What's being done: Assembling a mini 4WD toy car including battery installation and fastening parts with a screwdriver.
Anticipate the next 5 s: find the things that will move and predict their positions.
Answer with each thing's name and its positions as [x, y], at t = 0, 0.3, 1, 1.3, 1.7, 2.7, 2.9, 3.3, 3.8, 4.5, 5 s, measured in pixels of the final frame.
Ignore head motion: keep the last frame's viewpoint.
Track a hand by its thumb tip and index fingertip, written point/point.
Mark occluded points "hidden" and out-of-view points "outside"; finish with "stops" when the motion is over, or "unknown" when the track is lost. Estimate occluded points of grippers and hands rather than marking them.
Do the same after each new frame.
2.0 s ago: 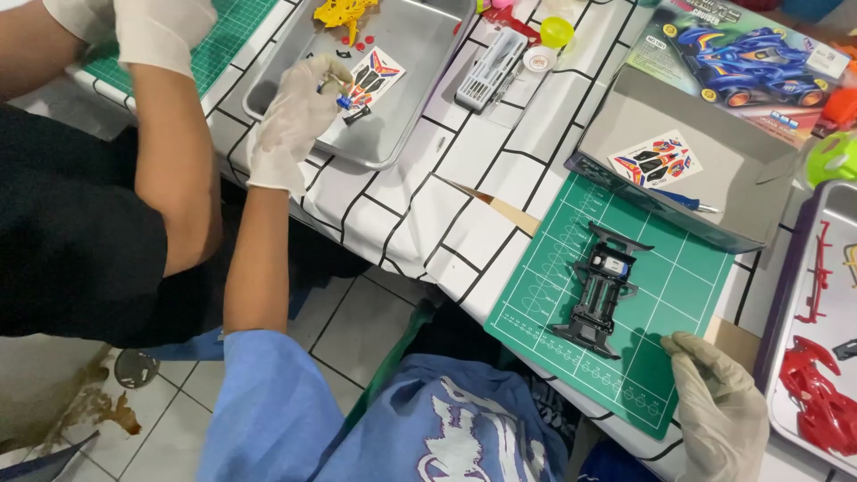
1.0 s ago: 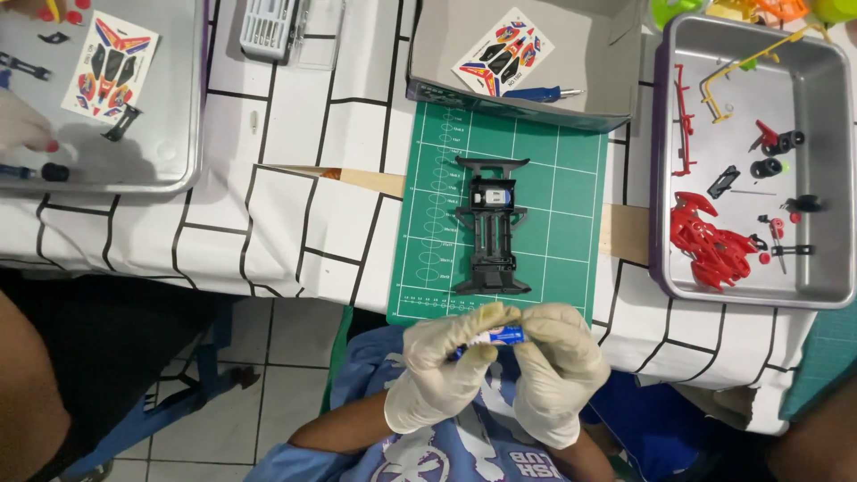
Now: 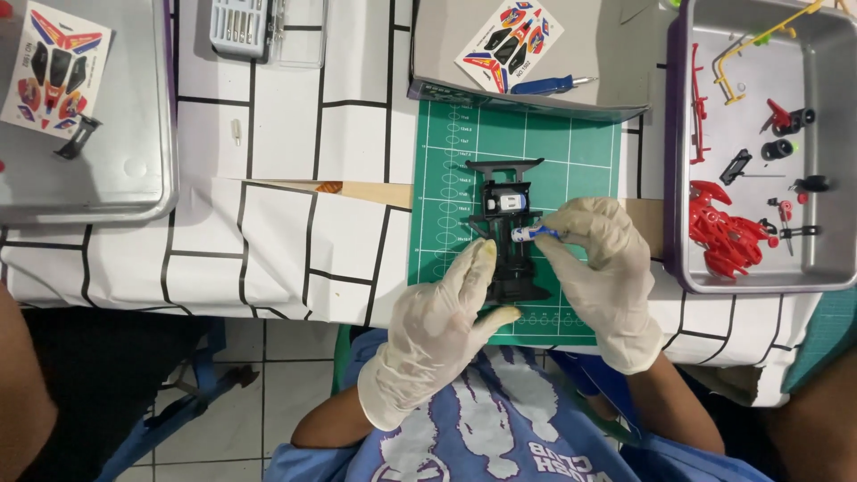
blue and white AA battery: [533, 233] [517, 237] [515, 236] [516, 234] [517, 234] [561, 268] [533, 243] [518, 235] stops
left hand: [521, 314]/[488, 247] [510, 305]/[494, 254] [503, 301]/[496, 262] [506, 299]/[497, 262] [506, 304]/[494, 263] [505, 305]/[499, 262] [501, 305]/[497, 265] [502, 304]/[496, 268] [504, 300]/[494, 268] stops
right hand: [536, 239]/[547, 229] [521, 258]/[518, 249] [514, 266]/[516, 250] [519, 264]/[521, 241] [521, 269]/[519, 254] [555, 294]/[555, 249] [527, 253]/[536, 219] [511, 250]/[526, 215] [513, 256]/[522, 216] [518, 253]/[519, 219] [521, 242]/[525, 227]

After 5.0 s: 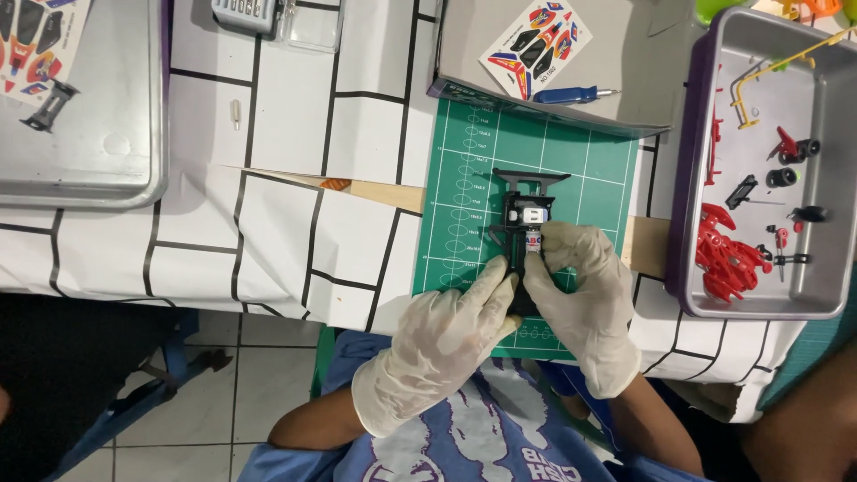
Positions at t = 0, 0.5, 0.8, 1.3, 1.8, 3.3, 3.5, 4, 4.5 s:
blue and white AA battery: hidden hidden hidden hidden [426, 363] [546, 276] [521, 258] [516, 250] [519, 251]
left hand: [515, 316]/[509, 280] [520, 311]/[511, 278] [518, 318]/[512, 279] [508, 301]/[508, 277] [475, 331]/[491, 306] [521, 331]/[529, 308] [504, 320]/[494, 285] [474, 301]/[496, 300] [485, 301]/[501, 307]
right hand: [534, 256]/[541, 242] [532, 253]/[541, 235] [532, 256]/[541, 232] [543, 254]/[539, 232] [571, 271]/[562, 256] [532, 308]/[555, 301] [521, 301]/[523, 280] [513, 282]/[519, 282] [518, 274]/[524, 281]

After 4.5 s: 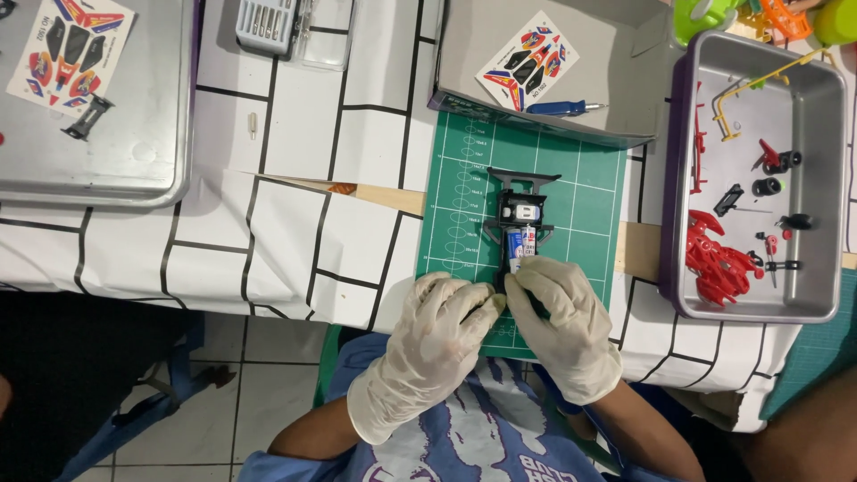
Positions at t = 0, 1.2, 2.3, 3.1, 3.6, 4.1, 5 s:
black toy car chassis: [518, 237] [519, 241] [497, 285] [537, 289] [538, 294] [532, 293] [537, 289]
blue and white AA battery: [529, 245] [528, 244] hidden [547, 288] [544, 298] [541, 290] [511, 279]
blue and white AA battery: [514, 249] [519, 253] hidden [541, 298] [534, 308] [531, 305] [493, 294]
left hand: [483, 298]/[498, 303] [514, 212]/[554, 194] [500, 318]/[490, 306] [556, 327]/[558, 314] [556, 361]/[534, 339] [552, 331]/[518, 345] [536, 351]/[512, 320]
right hand: [514, 273]/[520, 277] [478, 298]/[545, 238] [538, 303]/[499, 290] [617, 299]/[656, 245] [527, 295]/[535, 285] [520, 296]/[534, 276] [521, 285]/[538, 287]

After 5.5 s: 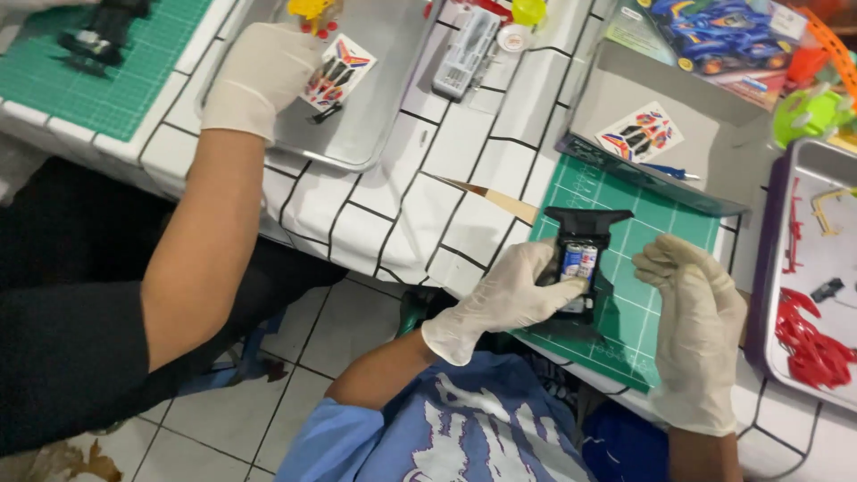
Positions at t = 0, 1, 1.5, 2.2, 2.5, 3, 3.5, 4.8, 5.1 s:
black toy car chassis: [578, 270] [614, 292] [573, 281] [575, 273] [582, 276] [594, 284] [583, 292] stops
blue and white AA battery: [588, 265] [628, 298] [583, 278] [584, 263] [593, 269] [606, 279] [593, 289] stops
blue and white AA battery: [572, 264] [569, 273] [567, 277] [569, 262] [578, 268] [592, 274] [579, 284] stops
blue-handled screwdriver: [669, 171] [669, 171] [669, 171] [658, 164] [818, 91] [705, 292] [680, 294] stops
left hand: [585, 285]/[583, 276] [612, 321]/[611, 311] [582, 297]/[547, 302] [588, 281]/[574, 281] [595, 286]/[578, 289] [610, 296]/[602, 293] [586, 299]/[585, 294] [593, 305]/[589, 296] [597, 306]/[589, 302]
right hand: [684, 262]/[662, 241] [618, 291]/[613, 279] [771, 249]/[751, 236] [681, 168]/[667, 159] [827, 126]/[819, 91] [679, 284]/[706, 281] [653, 287]/[677, 283] [652, 286]/[667, 278] [650, 287]/[666, 280]

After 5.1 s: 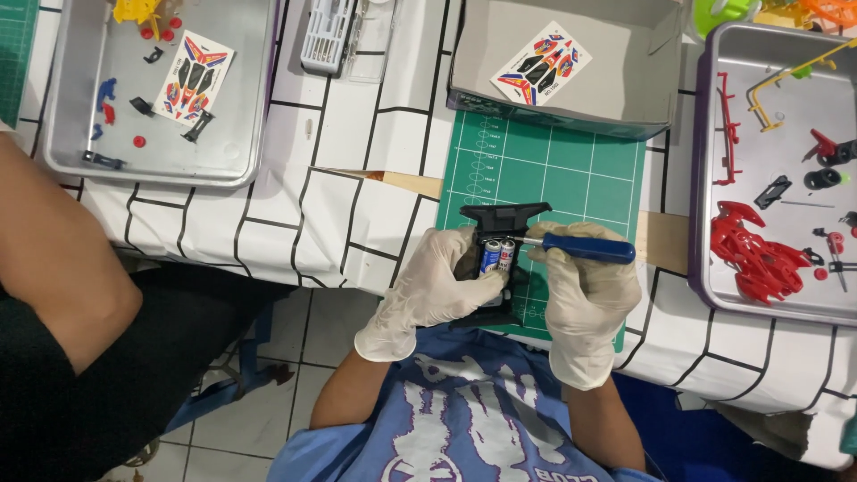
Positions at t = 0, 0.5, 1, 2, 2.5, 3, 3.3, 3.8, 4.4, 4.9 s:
black toy car chassis: [497, 264] [496, 264] [496, 264] [492, 262] [493, 262] [493, 264] [495, 265] [500, 270] [507, 273] [514, 281]
blue and white AA battery: [506, 258] [506, 259] [506, 258] [502, 257] [502, 257] [503, 257] [504, 258] [512, 268] [522, 275] [528, 282]
blue-handled screwdriver: [576, 246] [574, 250] [574, 255] [566, 263] [564, 265] [567, 259] [569, 257] [604, 253] [590, 258] [590, 255]
left hand: [506, 276]/[500, 271] [504, 273]/[496, 278] [501, 272]/[501, 274] [512, 264]/[495, 275] [504, 271]/[483, 283] [503, 270]/[483, 282] [500, 275]/[485, 285] [511, 279]/[484, 294] [513, 290]/[484, 312] [517, 292]/[503, 300]
right hand: [550, 246]/[568, 233] [550, 248]/[565, 235] [548, 251]/[566, 243] [534, 256]/[555, 248] [534, 255]/[555, 246] [538, 251]/[557, 243] [543, 253]/[561, 244] [516, 263]/[572, 254] [497, 277]/[560, 256] [498, 296]/[555, 260]

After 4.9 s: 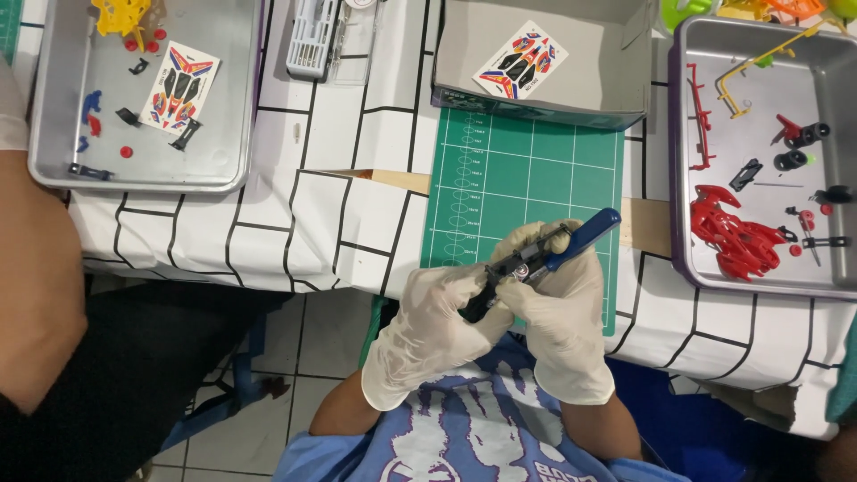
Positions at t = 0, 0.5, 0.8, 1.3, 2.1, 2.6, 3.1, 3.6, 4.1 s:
black toy car chassis: [506, 272] [497, 257] [484, 262] stops
blue and white AA battery: [520, 272] [509, 254] [492, 253] [496, 260] stops
blue-handled screwdriver: [577, 242] [564, 228] [617, 222] [579, 253] [570, 260] [571, 248] [565, 273] [570, 247] [571, 247]
left hand: [510, 281]/[497, 290] [508, 286]/[496, 291] [505, 266]/[490, 270] [497, 263]/[481, 279] [499, 266]/[496, 274] [495, 268]/[492, 276] [499, 264]/[487, 282] [495, 270]/[488, 279] [497, 272]/[492, 274]
right hand: [491, 288]/[545, 250] [478, 268]/[530, 222] [626, 214]/[596, 225] [554, 246]/[555, 239] [537, 248]/[545, 243] [547, 236]/[545, 238] [530, 253]/[541, 249] [550, 237]/[548, 237] [549, 237]/[548, 238]

